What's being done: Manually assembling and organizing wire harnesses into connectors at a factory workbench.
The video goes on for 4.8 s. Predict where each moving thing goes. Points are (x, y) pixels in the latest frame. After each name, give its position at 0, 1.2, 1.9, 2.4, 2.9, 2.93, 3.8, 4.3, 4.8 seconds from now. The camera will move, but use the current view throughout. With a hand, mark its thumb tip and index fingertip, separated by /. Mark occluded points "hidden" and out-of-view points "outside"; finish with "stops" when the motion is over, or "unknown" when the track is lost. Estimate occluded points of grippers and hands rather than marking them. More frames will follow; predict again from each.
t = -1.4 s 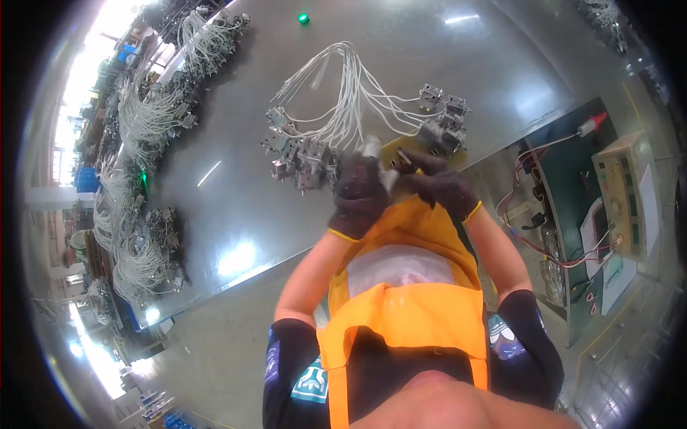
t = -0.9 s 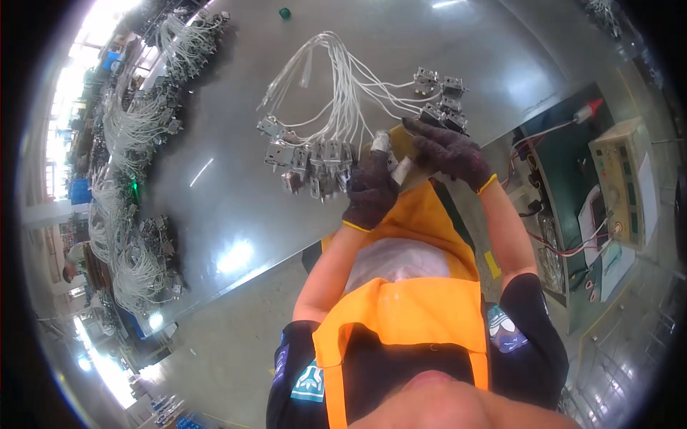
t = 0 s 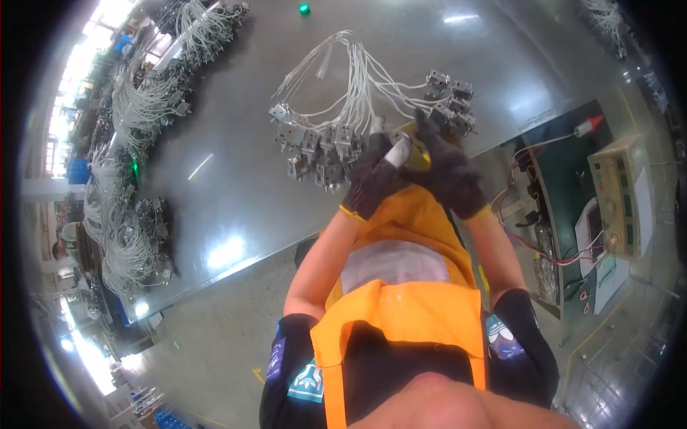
small yellow-handled hand tool: (423, 154) (439, 133) (405, 146) (401, 166) (398, 185) (388, 189) hidden hidden hidden
left hand: (409, 158)/(398, 131) (384, 158)/(377, 128) (402, 155)/(390, 136) (411, 155)/(404, 141) (363, 159)/(359, 132) (365, 161)/(362, 135) (412, 161)/(397, 135) (409, 146)/(401, 145) (365, 152)/(366, 123)
right hand: (408, 168)/(408, 127) (423, 135)/(420, 114) (416, 168)/(410, 150) (425, 167)/(420, 157) (394, 185)/(382, 165) (388, 186)/(377, 166) (422, 170)/(414, 156) (418, 165)/(418, 161) (395, 178)/(392, 155)

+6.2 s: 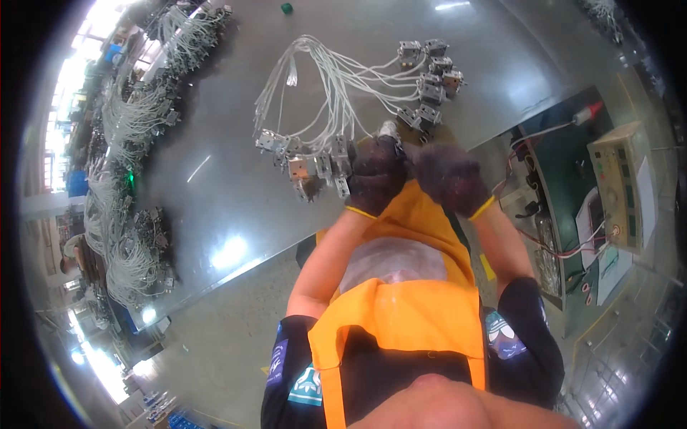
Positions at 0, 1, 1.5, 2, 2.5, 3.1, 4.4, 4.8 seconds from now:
bundle of white wires with metal connectors: (343, 94) (346, 95) (348, 96) (346, 93) (341, 88) (345, 83) (349, 90) (349, 81)
small yellow-handled hand tool: hidden (437, 123) (423, 133) (409, 142) (395, 152) (417, 129) hidden (386, 162)
left hand: (406, 158)/(389, 125) (390, 154)/(374, 128) (408, 155)/(391, 131) (406, 152)/(392, 128) (347, 153)/(333, 123) (373, 143)/(358, 112) (404, 162)/(387, 127) (348, 175)/(348, 149)
right hand: (411, 164)/(407, 154) (417, 129)/(416, 111) (410, 165)/(410, 156) (410, 160)/(408, 153) (374, 166)/(371, 139) (403, 135)/(401, 111) (405, 162)/(399, 144) (375, 163)/(374, 135)

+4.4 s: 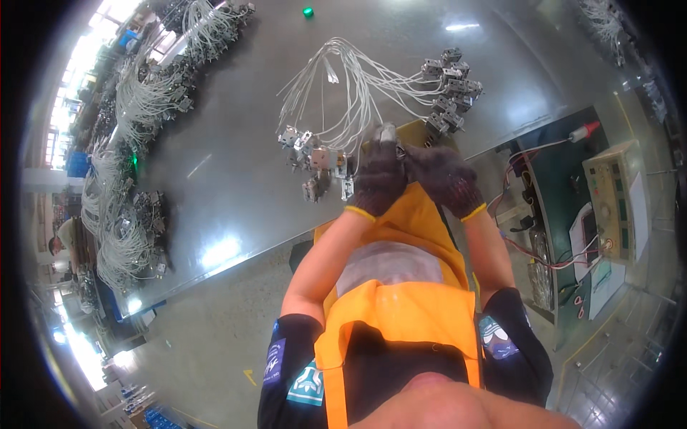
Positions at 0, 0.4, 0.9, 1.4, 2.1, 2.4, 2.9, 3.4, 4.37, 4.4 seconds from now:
bundle of white wires with metal connectors: (363, 93) (363, 85) (367, 78) (368, 84) (368, 87) (368, 79) (370, 77) (365, 83) (367, 89) (367, 89)
small yellow-handled hand tool: hidden (391, 165) (394, 163) (411, 143) (415, 166) (417, 177) hidden hidden hidden hidden
left hand: (408, 165)/(395, 131) (354, 173)/(356, 148) (380, 175)/(367, 146) (388, 159)/(381, 130) (412, 157)/(398, 132) (373, 167)/(373, 127) (403, 152)/(387, 108) (388, 163)/(379, 133) (407, 161)/(397, 134) (406, 159)/(396, 133)
right hand: (410, 165)/(405, 147) (380, 165)/(381, 139) (386, 172)/(380, 138) (410, 153)/(402, 135) (413, 168)/(409, 157) (400, 191)/(388, 161) (391, 152)/(391, 121) (429, 138)/(425, 116) (412, 167)/(411, 160) (410, 167)/(409, 158)

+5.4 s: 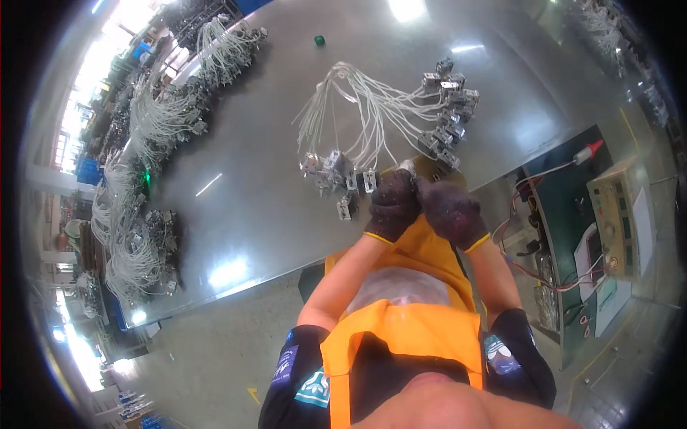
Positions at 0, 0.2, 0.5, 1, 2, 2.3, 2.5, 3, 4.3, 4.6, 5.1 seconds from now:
small yellow-handled hand tool: hidden (426, 187) (412, 205) (406, 184) (444, 169) (429, 173) (424, 182) hidden (447, 173) (438, 169) hidden
left hand: (419, 184)/(412, 163) (406, 196)/(402, 167) (368, 202)/(375, 178) (362, 250)/(360, 231) (397, 179)/(387, 152) (405, 195)/(390, 169) (409, 190)/(396, 164) (415, 194)/(407, 169) (396, 193)/(388, 163) (405, 193)/(389, 163) (419, 187)/(408, 167)
right hand: (424, 198)/(423, 190) (418, 200)/(417, 189) (397, 213)/(391, 199) (401, 184)/(405, 150) (428, 171)/(426, 152) (425, 184)/(422, 164) (425, 195)/(420, 174) (424, 197)/(424, 189) (432, 178)/(427, 161) (434, 180)/(426, 165) (425, 198)/(424, 190)

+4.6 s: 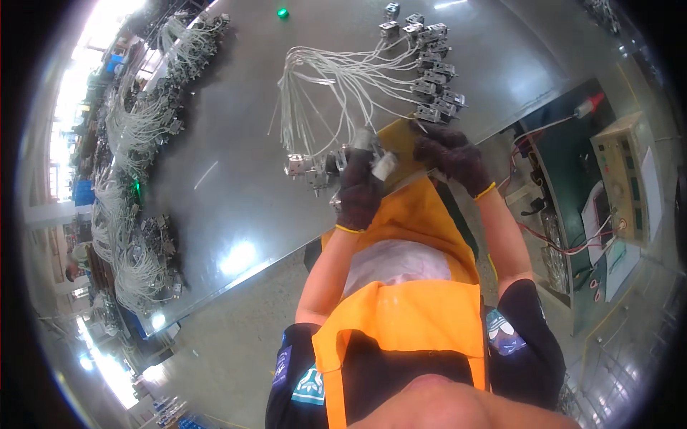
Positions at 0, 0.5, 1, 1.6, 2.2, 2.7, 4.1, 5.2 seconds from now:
bundle of white wires with metal connectors: (352, 86) (352, 84) (351, 82) (349, 71) (352, 86) (349, 88) (344, 87) (348, 80)
small yellow-handled hand tool: (425, 131) hidden hidden hidden (432, 135) hidden (395, 150) hidden
left hand: (392, 161)/(370, 130) (407, 152)/(391, 132) (399, 159)/(388, 130) (380, 146)/(365, 118) (381, 167)/(369, 135) (402, 162)/(381, 135) (365, 155)/(341, 121) (407, 159)/(395, 143)
right hand: (421, 143)/(411, 127) (414, 164)/(412, 155) (410, 164)/(404, 149) (372, 158)/(370, 127) (427, 149)/(416, 133) (410, 171)/(405, 154) (377, 157)/(369, 133) (418, 169)/(403, 152)

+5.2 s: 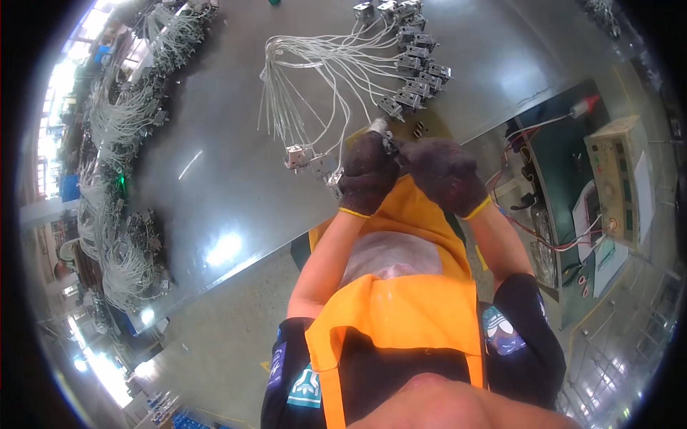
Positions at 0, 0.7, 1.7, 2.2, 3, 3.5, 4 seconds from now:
small yellow-handled hand tool: hidden hidden hidden (383, 185) (390, 145) hidden hidden
left hand: (399, 152)/(387, 134) (379, 187)/(367, 161) (400, 149)/(382, 123) (353, 159)/(342, 132) (359, 152)/(342, 123) (386, 150)/(375, 123) (384, 160)/(373, 135)
right hand: (411, 162)/(396, 145) (381, 170)/(374, 154) (408, 167)/(398, 151) (383, 181)/(371, 157) (375, 146)/(367, 128) (402, 161)/(395, 140) (398, 167)/(390, 146)

